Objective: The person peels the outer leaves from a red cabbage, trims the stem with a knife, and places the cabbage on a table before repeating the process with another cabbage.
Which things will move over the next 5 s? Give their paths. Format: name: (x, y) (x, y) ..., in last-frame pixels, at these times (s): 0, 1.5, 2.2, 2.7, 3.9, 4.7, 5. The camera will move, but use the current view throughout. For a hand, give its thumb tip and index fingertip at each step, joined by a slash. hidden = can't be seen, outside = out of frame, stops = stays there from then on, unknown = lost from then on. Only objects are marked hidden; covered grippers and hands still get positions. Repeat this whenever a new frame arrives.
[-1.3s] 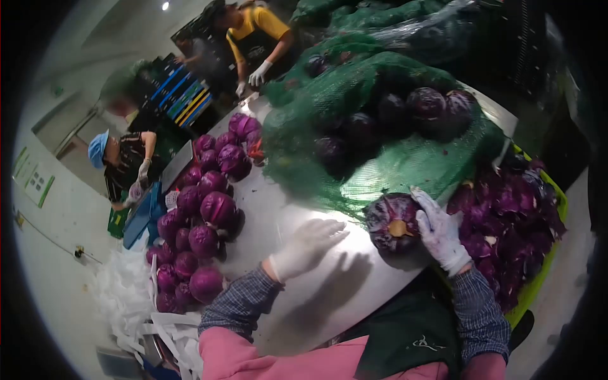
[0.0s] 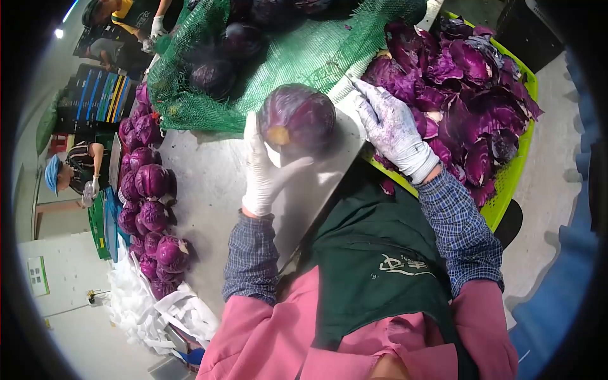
red cabbage: (297, 121) (321, 106) (308, 143) (317, 141) (324, 120) (309, 131) (322, 107)
curved knife: (346, 76) hidden (322, 121) hidden (322, 102) (370, 44) (414, 30)
purple cabbage leaf: hidden hidden hidden hidden hidden (351, 76) (378, 64)
left hand: (312, 162)/(256, 112) (336, 138)/(290, 77) (330, 174)/(270, 123) (339, 171)/(286, 120) (339, 150)/(295, 93) (318, 168)/(273, 112) (324, 148)/(285, 98)
right hand: (360, 103)/(356, 78) (356, 88)/(358, 87) (340, 149)/(344, 113) (362, 113)/(362, 116) (344, 115)/(347, 90) (359, 63)/(363, 71) (389, 51)/(391, 69)

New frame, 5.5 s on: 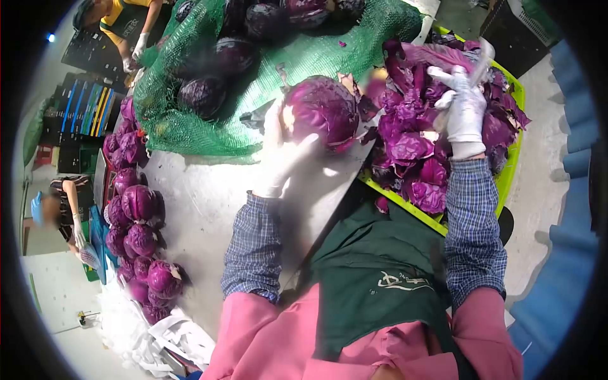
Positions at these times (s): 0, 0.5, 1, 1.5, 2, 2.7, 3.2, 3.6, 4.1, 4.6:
red cabbage: (321, 114) (342, 120) (343, 116) (339, 111) (357, 116) (343, 115) (336, 124) (351, 141) (359, 129) (354, 140)
curved knife: (481, 65) (352, 72) (385, 108) hidden hidden (412, 78) (388, 136) (362, 123) (355, 99) (381, 76)
left hand: (319, 139)/(285, 96) (340, 155)/(323, 85) (337, 145)/(322, 80) (330, 129)/(310, 80) (357, 146)/(338, 83) (323, 129)/(306, 77) (350, 161)/(303, 95) (362, 177)/(317, 106) (378, 160)/(330, 98) (377, 174)/(316, 108)
right hand: (456, 67)/(446, 73) (366, 126)/(355, 86) (369, 126)/(378, 113) (400, 125)/(401, 83) (381, 112)/(376, 97) (399, 107)/(402, 81) (372, 140)/(374, 125) (384, 149)/(386, 113) (375, 115)/(376, 96) (374, 91)/(379, 98)

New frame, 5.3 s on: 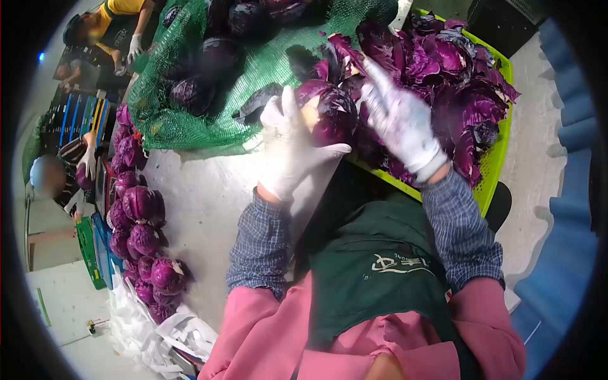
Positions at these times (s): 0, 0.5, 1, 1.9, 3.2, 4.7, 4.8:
red cabbage: (326, 114) (336, 104) (297, 107) (301, 107) (299, 117) (326, 127) (325, 126)
curved knife: (345, 79) (336, 97) (338, 96) (341, 93) hidden hidden (345, 96)
purple cabbage leaf: hidden hidden (358, 78) (390, 70) stops
left hand: (343, 149)/(286, 88) (358, 128)/(308, 78) (305, 122)/(268, 90) (306, 128)/(277, 87) (321, 148)/(262, 106) (344, 161)/(297, 110) (343, 161)/(295, 110)
right hand: (365, 91)/(371, 64) (356, 110)/(365, 90) (379, 65)/(377, 66) (327, 119)/(330, 99) (367, 122)/(352, 102) (373, 103)/(370, 97) (366, 114)/(361, 96)

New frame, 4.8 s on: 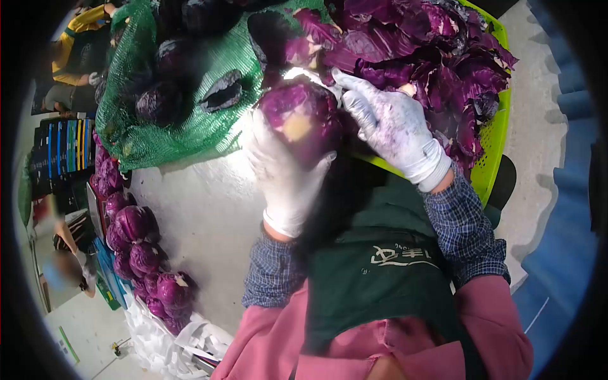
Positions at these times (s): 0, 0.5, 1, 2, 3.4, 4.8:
red cabbage: (299, 122) (300, 121) (273, 128) (231, 125) (272, 143) (308, 167)
curved knife: (318, 83) (294, 66) (274, 83) (416, 5) hidden (312, 54)
left hand: (327, 156)/(259, 111) (326, 156)/(260, 112) (321, 158)/(233, 128) (233, 149)/(212, 127) (290, 163)/(215, 129) (341, 193)/(274, 147)
right hand: (346, 102)/(339, 79) (307, 101)/(318, 66) (283, 130)/(303, 66) (391, 19)/(397, 1) (363, 113)/(364, 86) (327, 64)/(340, 79)

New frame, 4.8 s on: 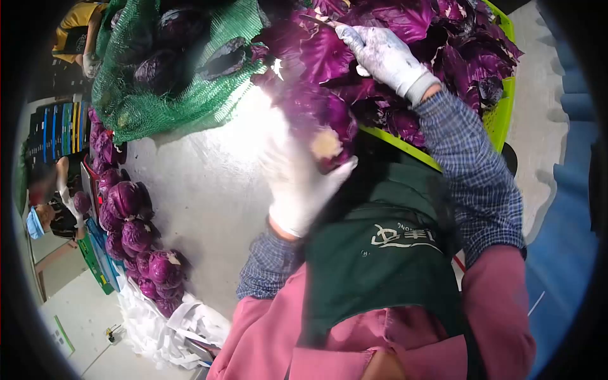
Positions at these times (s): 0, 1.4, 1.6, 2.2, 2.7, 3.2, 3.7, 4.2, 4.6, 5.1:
red cabbage: (313, 128) (269, 110) (293, 116) (257, 117) (271, 89) (271, 90) (273, 90) (233, 126) (255, 131) (239, 152)
curved knife: (321, 22) hidden hidden hidden (287, 109) (276, 85) (273, 68) (271, 53) (301, 38) (348, 22)
left hand: (346, 161)/(280, 103) (253, 139)/(231, 99) (311, 146)/(254, 91) (262, 149)/(225, 107) (289, 127)/(238, 63) (287, 126)/(240, 64) (291, 129)/(234, 67) (264, 157)/(195, 112) (277, 164)/(215, 111) (207, 191)/(221, 144)
right hand: (336, 30)/(347, 48) (390, 72)/(410, 47) (301, 126)/(319, 62) (359, 42)/(354, 32) (316, 120)/(315, 75) (289, 99)/(298, 47) (341, 54)/(362, 30) (263, 94)/(271, 90) (292, 71)/(310, 34) (304, 59)/(313, 63)

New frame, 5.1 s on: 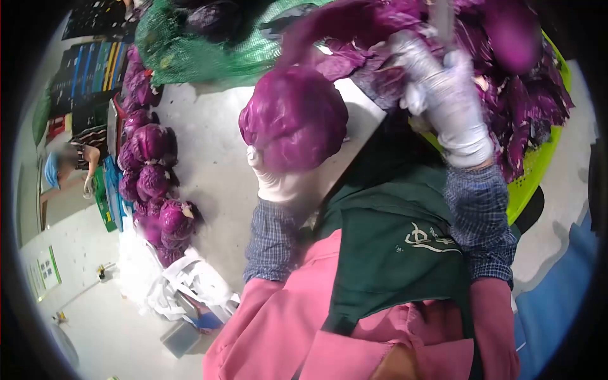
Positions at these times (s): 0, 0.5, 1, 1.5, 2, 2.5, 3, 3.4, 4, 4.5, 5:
red cabbage: (293, 119) (261, 128) (230, 158) (166, 153) (160, 150) (154, 146) stops
curved knife: (443, 24) (472, 38) (436, 33) hidden hidden hidden hidden hidden (345, 68) stops
bunch of loose cabbage leaves: (361, 62) (361, 62) (361, 62) (361, 62) (348, 29) (506, 27) (505, 60) (496, 78) stops
left hand: (250, 151)/(273, 107) (230, 171)/(224, 129) (242, 155)/(239, 125) (152, 182)/(174, 142) (130, 136)/(139, 118) (439, 119)/(432, 40) (493, 122)/(487, 61) (445, 145)/(433, 87) (386, 125)/(339, 88) (379, 125)/(338, 82) (375, 124)/(333, 85)
right hand: (393, 45)/(394, 51) (462, 72)/(480, 36) (442, 72)/(436, 45) (427, 74)/(423, 51) (346, 55)/(324, 16) (437, 43)/(438, 17) (517, 67)/(526, 39) unknown

